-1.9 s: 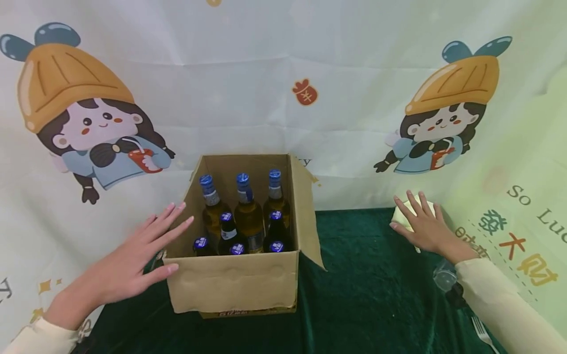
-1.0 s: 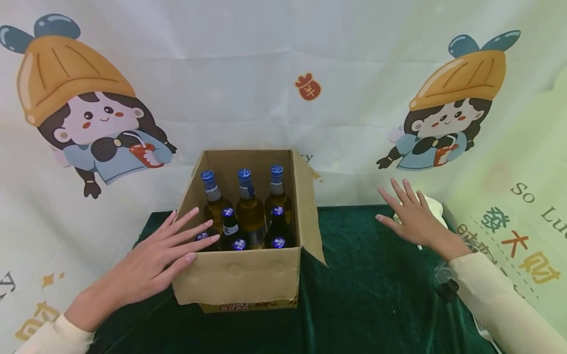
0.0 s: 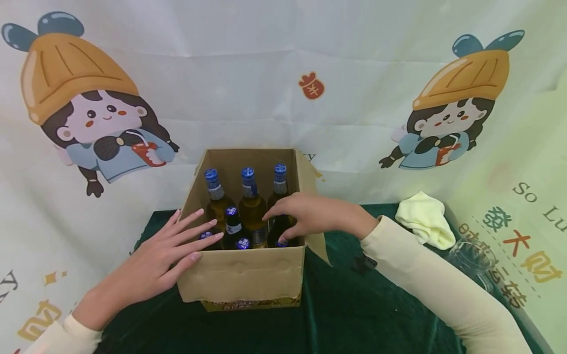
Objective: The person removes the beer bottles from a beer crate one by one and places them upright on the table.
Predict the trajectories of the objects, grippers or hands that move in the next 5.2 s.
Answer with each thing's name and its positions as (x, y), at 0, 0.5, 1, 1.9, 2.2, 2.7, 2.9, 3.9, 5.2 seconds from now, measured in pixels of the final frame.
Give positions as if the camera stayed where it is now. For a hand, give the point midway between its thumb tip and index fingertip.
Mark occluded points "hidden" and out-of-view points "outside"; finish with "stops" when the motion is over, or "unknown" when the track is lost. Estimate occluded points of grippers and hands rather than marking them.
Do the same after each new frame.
dark brown beer bottle with blue cap: (283, 244) (280, 243) (277, 242) (274, 230) (283, 226) (274, 210) (279, 186) (383, 175) (401, 210)
right hand: (265, 227) (279, 237) (276, 242) (258, 208) (265, 199) (267, 162) (279, 128) (372, 123) (389, 176)

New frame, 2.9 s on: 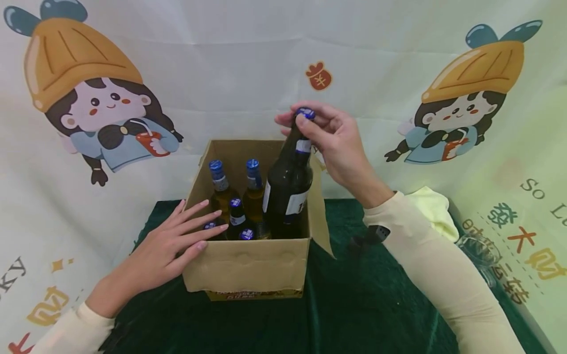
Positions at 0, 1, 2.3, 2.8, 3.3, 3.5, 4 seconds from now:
dark brown beer bottle with blue cap: (289, 179) (399, 170) (413, 204) (411, 206) (418, 205) stops
right hand: (287, 120) (380, 116) (394, 171) (393, 172) (407, 160) (424, 149) (377, 135)

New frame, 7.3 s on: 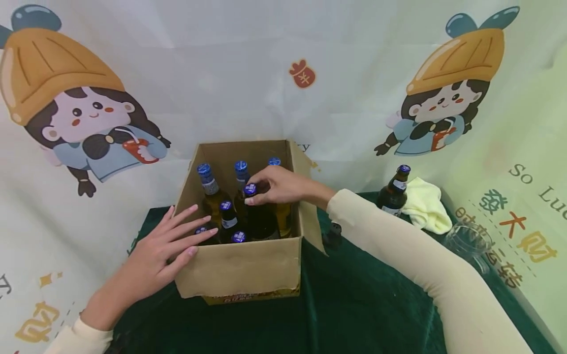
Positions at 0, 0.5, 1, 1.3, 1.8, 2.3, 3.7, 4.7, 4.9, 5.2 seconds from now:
dark brown beer bottle with blue cap: (259, 217) (265, 209) (266, 189) (283, 140) (346, 136) (361, 178) (364, 197) stops
right hand: (243, 200) (251, 178) (253, 139) (273, 86) (332, 87) (350, 141) (354, 167) (318, 152) (280, 166) (243, 210)

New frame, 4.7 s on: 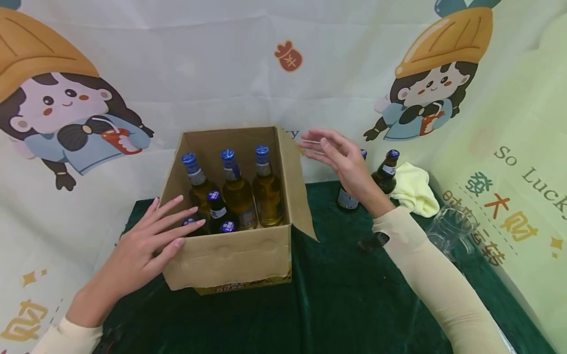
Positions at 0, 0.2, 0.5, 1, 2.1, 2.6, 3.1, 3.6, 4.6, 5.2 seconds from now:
dark brown beer bottle with blue cap: (228, 227) (228, 227) (228, 227) (228, 227) (229, 227) (225, 222) (228, 212) (231, 201) (280, 139) (326, 147)
right hand: (305, 140) (267, 155) (230, 201) (224, 230) (225, 232) (220, 225) (209, 194) (212, 166) (258, 80) (308, 94)

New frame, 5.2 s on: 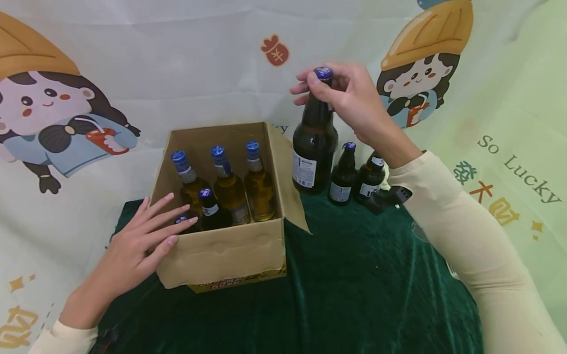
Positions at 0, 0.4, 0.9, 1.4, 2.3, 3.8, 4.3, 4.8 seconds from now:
dark brown beer bottle with blue cap: (315, 141) (331, 169) (353, 189) (375, 195) (376, 198) (377, 187) stops
right hand: (295, 89) (313, 126) (338, 154) (362, 160) (364, 165) (261, 144) (217, 145) (183, 150)

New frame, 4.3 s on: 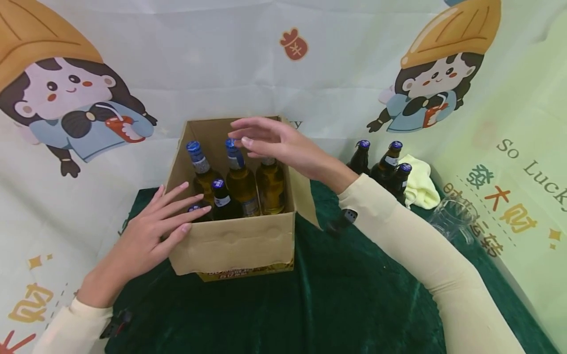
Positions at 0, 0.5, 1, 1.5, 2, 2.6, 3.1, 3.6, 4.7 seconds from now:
dark brown beer bottle with blue cap: (225, 204) (225, 204) (225, 204) (223, 204) (223, 204) (226, 199) (220, 186) (220, 169) (293, 119)
right hand: (235, 137) (200, 141) (201, 175) (214, 190) (216, 200) (216, 187) (204, 158) (204, 126) (281, 67)

